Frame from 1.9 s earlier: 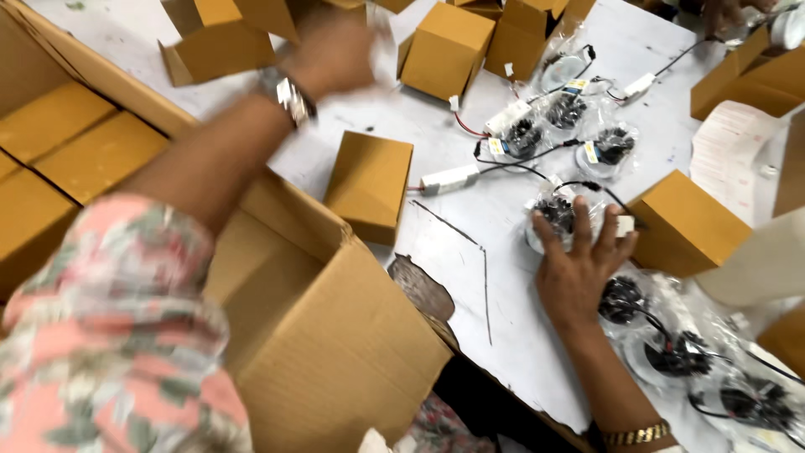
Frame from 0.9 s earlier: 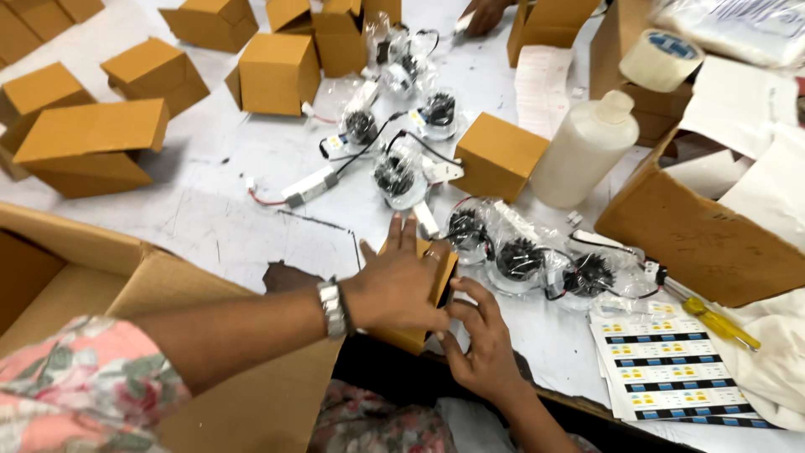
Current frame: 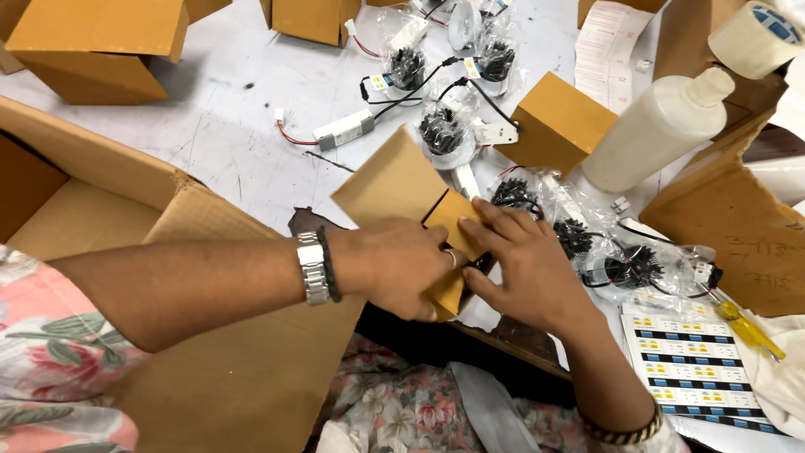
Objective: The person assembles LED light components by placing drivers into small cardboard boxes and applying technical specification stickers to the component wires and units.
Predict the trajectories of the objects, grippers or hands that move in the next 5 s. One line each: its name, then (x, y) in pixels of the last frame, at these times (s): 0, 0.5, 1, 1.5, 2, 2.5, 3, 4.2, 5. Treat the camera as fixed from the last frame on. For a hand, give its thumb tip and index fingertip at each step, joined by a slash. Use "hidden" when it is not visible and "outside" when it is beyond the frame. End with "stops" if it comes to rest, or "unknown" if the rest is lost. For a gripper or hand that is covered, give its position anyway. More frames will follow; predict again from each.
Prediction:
small brown cardboard box: (421, 233) (455, 212) (450, 213) (504, 157) (424, 226) (206, 65) stops
small brown cardboard box: (557, 126) (557, 126) (557, 126) (557, 126) (557, 126) (557, 126) (589, 107) (468, 274) (447, 285)
LED downlight in plastic wrap: hidden (466, 241) (441, 263) (483, 213) (676, 199) (446, 226) hidden (459, 184) (459, 184)
left hand: (426, 314)/(445, 264) (424, 289)/(426, 259) (395, 285)/(417, 278) (428, 245)/(414, 223) (410, 162)/(410, 149) (478, 110)/(510, 70) (610, 125)/(608, 53) (456, 296)/(454, 249) (427, 234)/(424, 228)
right hand: (472, 277)/(467, 222) (526, 173)/(518, 156) (447, 294)/(439, 226) (470, 228)/(473, 187) (581, 232)/(632, 174) (436, 255)/(437, 209) (417, 244)/(435, 201) (487, 318)/(476, 305) (501, 323)/(477, 304)

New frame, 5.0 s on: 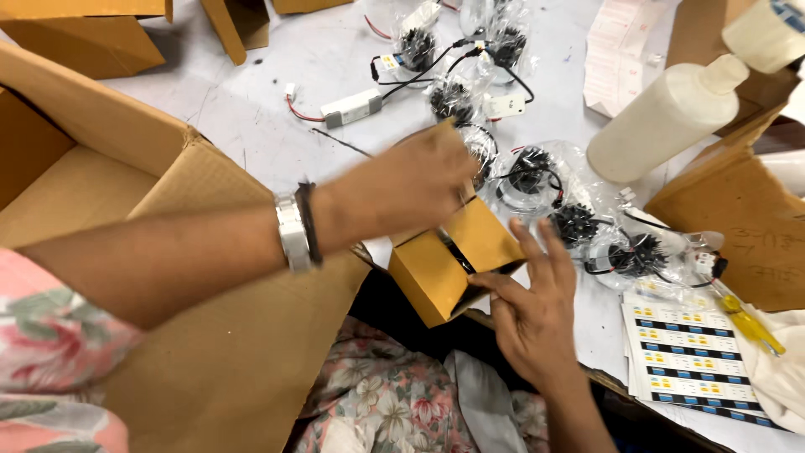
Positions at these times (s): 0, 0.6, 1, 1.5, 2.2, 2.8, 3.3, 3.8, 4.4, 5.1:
small brown cardboard box: (453, 252) (399, 223) (379, 191) (394, 194) (410, 227) (460, 260) (408, 127) hidden hidden hidden
LED downlight in plastic wrap: hidden hidden hidden (428, 233) (416, 259) (520, 179) (749, 282) (574, 191) (479, 239) (503, 230)
white LED driver with cable: hidden hidden hidden (421, 198) (429, 178) (435, 163) (648, 338) (523, 301) (490, 298) (535, 313)
left hand: (436, 206)/(434, 200) (446, 260)/(419, 241) (394, 276)/(418, 244) (392, 239)/(396, 202) (385, 224)/(404, 200) (410, 204)/(419, 168) (408, 49)/(417, 25) (566, 41)/outside (449, 272)/(474, 206) (521, 267)/(533, 247)
right hand: (502, 296)/(481, 276) (463, 258)/(463, 214) (443, 247)/(449, 197) (459, 191)/(464, 155) (428, 290)/(397, 242) (545, 165)/(555, 160) (657, 184)/(654, 183) (566, 185)/(562, 171) (492, 238)/(476, 238) (464, 296)/(490, 279)

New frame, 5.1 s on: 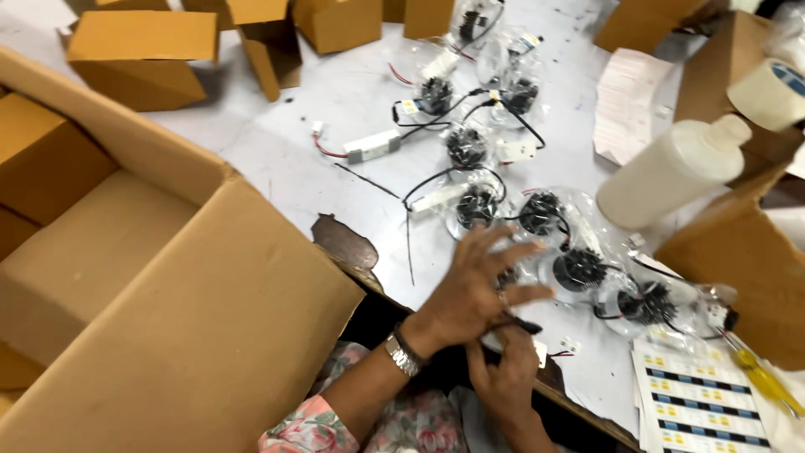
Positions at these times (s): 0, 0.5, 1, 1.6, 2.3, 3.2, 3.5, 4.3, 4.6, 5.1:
LED downlight in plastic wrap: (503, 271) (443, 231) (457, 226) stops
white LED driver with cable: (537, 352) (555, 338) (588, 307) stops
sheet of specification stickers: (698, 405) (698, 405) (698, 405) (725, 410) (691, 411) (644, 362) (605, 394) (536, 425) (525, 428) (524, 428)
left hand: (521, 306)/(532, 287) (441, 261)/(461, 242) (504, 338)/(517, 327) (638, 378)/(660, 359) (651, 365)/(677, 363) (654, 273)/(682, 221) (630, 326)/(666, 277) (580, 373)/(624, 343) (580, 381)/(621, 348) (585, 357)/(610, 334)
right hand: (467, 333)/(492, 316) (579, 293)/(572, 280) (619, 346)/(636, 333) (640, 431)/(677, 388) (695, 413)/(727, 395) (647, 385)/(651, 365) (598, 395)/(657, 372) (601, 384)/(606, 362) (599, 385)/(601, 374) (584, 382)/(593, 371)

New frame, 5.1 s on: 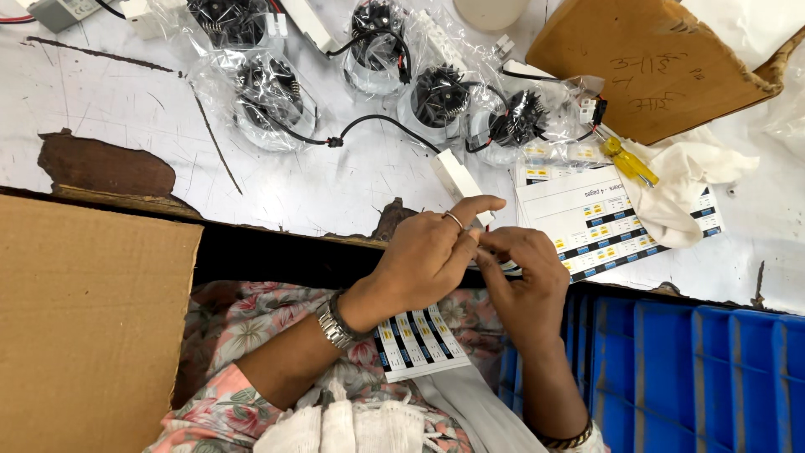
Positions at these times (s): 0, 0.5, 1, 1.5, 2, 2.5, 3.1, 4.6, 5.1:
white LED driver with cable: (460, 180) (460, 180) (460, 180) (460, 180) (460, 180) (460, 180) (455, 206) (467, 195) (467, 195)
sheet of specification stickers: (425, 327) (493, 278) (622, 238) (614, 231) (604, 199) stops
small specification sticker: hidden (630, 341) (627, 275) (623, 200) (619, 111) (375, 38) (390, 74) (386, 93) (375, 79)
left hand: (476, 230)/(498, 196) (490, 215)/(506, 202) (659, 207)/(685, 178) (449, 220)/(453, 207) (361, 200)/(369, 188) (333, 172)/(329, 151) (335, 155)/(360, 169) (264, 155)/(276, 176) (242, 151)/(227, 144)
right hand: (481, 251)/(487, 238) (672, 350)/(715, 350) (725, 207)/outside (738, 200)/outside (463, 228)/(580, 158) (336, 165)/(382, 68) (340, 181)/(393, 113) (334, 224)/(387, 150) (320, 213)/(373, 131)

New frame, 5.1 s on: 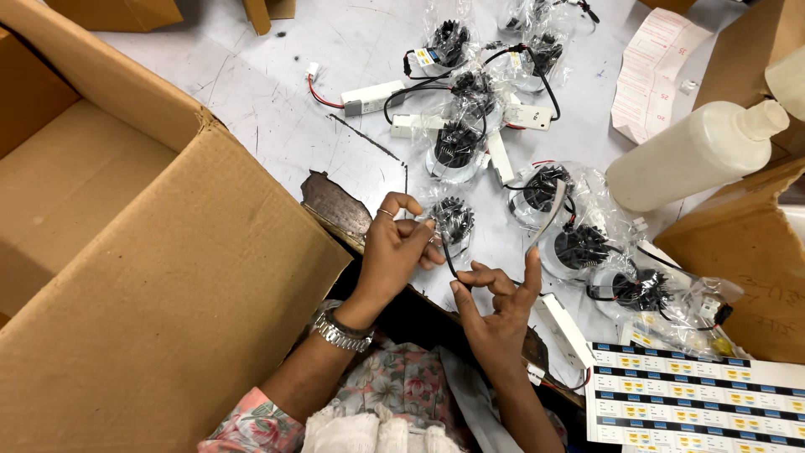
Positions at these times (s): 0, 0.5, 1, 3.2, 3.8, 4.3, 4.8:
LED downlight in plastic wrap: (449, 223) (453, 227) (457, 223) hidden hidden (467, 234) (467, 234)
small specification sticker: (548, 214) (553, 216) (584, 209) hidden hidden (550, 185) (557, 217)
left hand: (431, 222)/(422, 213) (440, 258)/(447, 207) (468, 238)/(453, 209) unknown
right hand: (457, 286)/(533, 248) (457, 292)/(535, 256) (490, 283)/(582, 249) unknown

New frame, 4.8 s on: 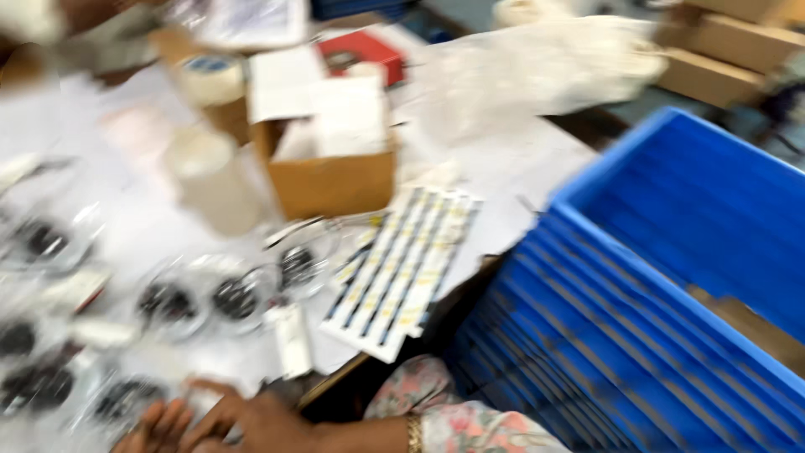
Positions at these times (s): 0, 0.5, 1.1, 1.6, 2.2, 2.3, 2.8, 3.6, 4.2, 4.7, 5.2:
small specification sticker: (148, 370) (184, 376) outside outside outside outside outside outside outside (209, 452) outside
left hand: (156, 440)/(170, 430) outside outside outside outside outside outside outside outside outside/(210, 445) outside/(211, 444)
right hand: (210, 452)/(196, 434) outside/(217, 396) outside/(205, 449) outside/(211, 451) outside/(210, 449) outside/(210, 449) outside/(214, 450) outside/(216, 450) outside/(215, 445) (217, 438)/(220, 431) (213, 443)/(212, 433)

